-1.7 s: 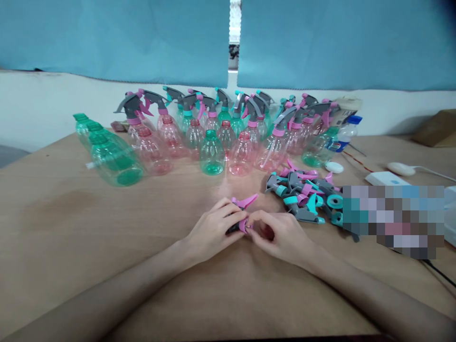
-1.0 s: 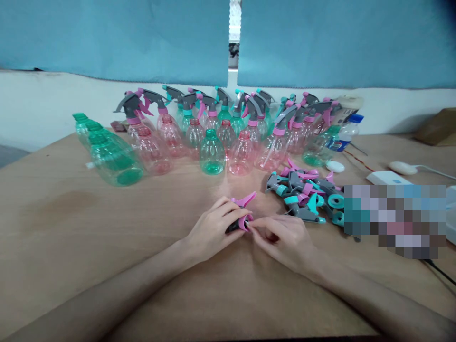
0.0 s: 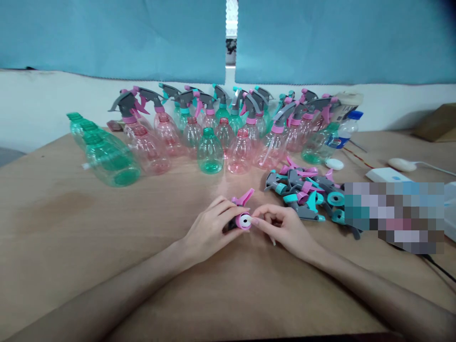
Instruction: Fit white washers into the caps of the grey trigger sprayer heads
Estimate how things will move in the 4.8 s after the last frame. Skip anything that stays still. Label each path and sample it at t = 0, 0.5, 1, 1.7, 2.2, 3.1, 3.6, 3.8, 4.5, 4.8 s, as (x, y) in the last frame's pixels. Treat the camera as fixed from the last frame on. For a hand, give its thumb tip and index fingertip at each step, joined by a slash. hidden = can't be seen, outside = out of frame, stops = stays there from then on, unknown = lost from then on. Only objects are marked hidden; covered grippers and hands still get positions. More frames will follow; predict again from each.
right hand: (251, 220)/(250, 224) (254, 218)/(253, 219) (254, 225)/(250, 221) (253, 227)/(248, 225) (251, 226)/(247, 223) (246, 240)/(239, 230) (247, 235)/(242, 220) (246, 236)/(244, 221) (244, 238)/(243, 220) (243, 245)/(240, 226)

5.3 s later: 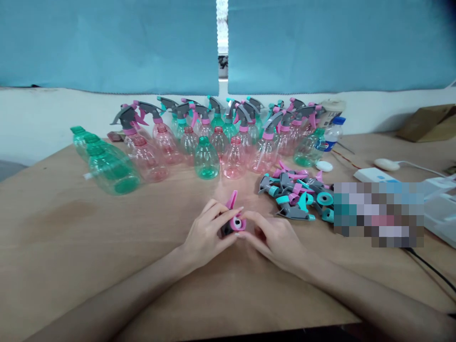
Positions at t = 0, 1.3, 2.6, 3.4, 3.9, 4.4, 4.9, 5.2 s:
grey sprayer head with pink cap: (232, 219) (307, 174) (290, 173) hidden hidden hidden hidden hidden
grey sprayer head with teal cap: (294, 210) (294, 210) (294, 210) (294, 210) (294, 210) (294, 210) (294, 210) (287, 225)
pile of grey sprayer heads: (299, 193) (299, 193) (300, 195) (293, 199) (293, 197) (288, 197) (286, 195) (286, 193)
left hand: (243, 231)/(246, 211) (256, 219)/(255, 212) (264, 203)/(266, 201) (274, 211)/(269, 189) (261, 197)/(257, 186) (268, 204)/(266, 198) (279, 223)/(279, 196) (275, 216)/(270, 194)
right hand: (242, 234)/(239, 218) (310, 183)/(311, 177) (282, 175)/(277, 171) (278, 191)/(265, 188) (310, 199)/(304, 185) (293, 205)/(288, 188) (285, 196)/(284, 180) (287, 189)/(286, 173)

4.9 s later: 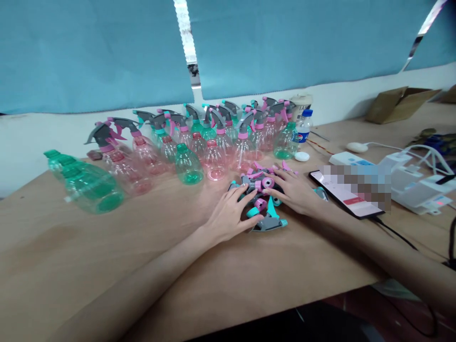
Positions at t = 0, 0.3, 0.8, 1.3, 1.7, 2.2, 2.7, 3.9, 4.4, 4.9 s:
grey sprayer head with teal cap: (267, 221) (265, 218) (256, 214) (260, 214) (249, 220) (223, 228) (211, 217) (208, 215) (210, 216) (214, 218)
white washer: hidden hidden hidden (255, 209) (245, 216) (226, 230) (218, 218) (215, 217) (217, 218) (220, 221)
left hand: (261, 218)/(259, 192) (257, 212)/(252, 191) (251, 205)/(248, 203) (256, 219)/(256, 215) (247, 231)/(244, 215) (231, 238)/(231, 221) (224, 225)/(218, 215) (222, 223)/(217, 214) (223, 224)/(218, 216) (227, 228)/(223, 220)
right hand: (265, 191)/(264, 176) (267, 185)/(265, 169) (263, 221)/(262, 207) (262, 220)/(263, 191) (259, 226)/(259, 223) (238, 218)/(234, 217) (226, 205)/(225, 189) (223, 232)/(219, 222) (223, 234)/(216, 219) (224, 232)/(221, 222)

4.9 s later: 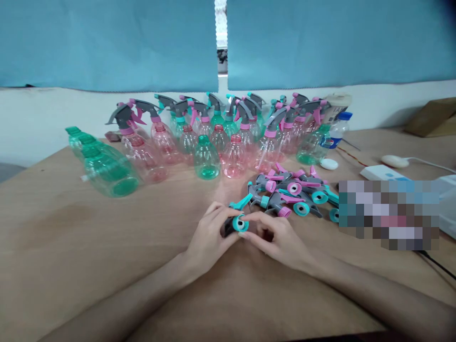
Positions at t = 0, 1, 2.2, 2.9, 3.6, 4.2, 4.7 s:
left hand: (246, 231)/(244, 222) (249, 235)/(248, 231) (250, 233)/(246, 222) (245, 231)/(244, 221) (250, 237)/(248, 223) stops
right hand: (244, 236)/(240, 224) (243, 244)/(246, 236) (247, 230)/(251, 229) (249, 223)/(256, 235) (250, 227)/(258, 238) (252, 232)/(252, 228) (252, 235)/(248, 227)

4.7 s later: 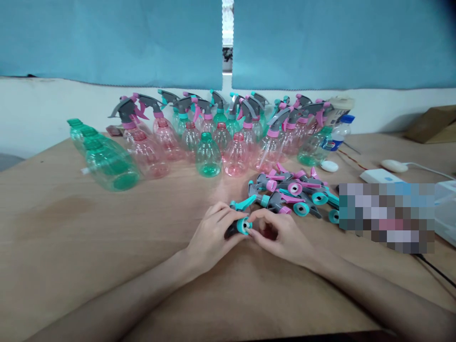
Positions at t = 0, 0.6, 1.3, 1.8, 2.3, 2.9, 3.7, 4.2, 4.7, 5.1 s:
grey sprayer head with teal cap: (239, 221) (240, 223) (239, 221) (240, 222) (236, 217) (232, 214) (230, 212) (228, 210) (205, 193) (209, 201)
white washer: (245, 225) (245, 227) (245, 224) (245, 223) (242, 219) (237, 216) (236, 214) (234, 212) hidden hidden
left hand: (249, 234)/(248, 222) (249, 234)/(251, 222) (251, 232)/(249, 219) (249, 230)/(250, 219) (246, 227)/(246, 215) (240, 221)/(241, 212) (240, 219)/(238, 210) (234, 218)/(236, 208) (210, 200)/(213, 191) (213, 210)/(217, 200)
right hand: (252, 232)/(248, 225) (251, 230)/(248, 227) (249, 228)/(245, 223) (249, 227)/(248, 224) (247, 228)/(242, 220) (245, 230)/(235, 215) (249, 232)/(232, 214) (248, 229)/(239, 220) (246, 236)/(243, 238) (245, 234)/(242, 236)

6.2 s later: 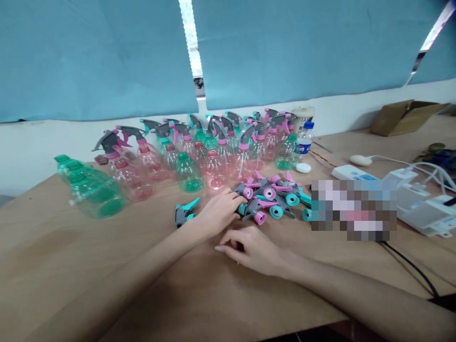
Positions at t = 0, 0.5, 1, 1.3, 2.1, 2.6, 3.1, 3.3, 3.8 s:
grey sprayer head with teal cap: (238, 206) (231, 212) (218, 225) (217, 224) (219, 227) stops
left hand: (239, 214)/(246, 205) (235, 221)/(238, 213) (223, 234)/(226, 224) (222, 234)/(223, 224) (223, 234)/(226, 221) stops
right hand: (221, 249)/(226, 254) (222, 248)/(226, 253) (227, 237)/(225, 240) (227, 236)/(224, 229) (226, 238)/(224, 229) (227, 242)/(226, 235) (228, 238)/(227, 228) (228, 237)/(226, 227) (228, 237)/(223, 227)

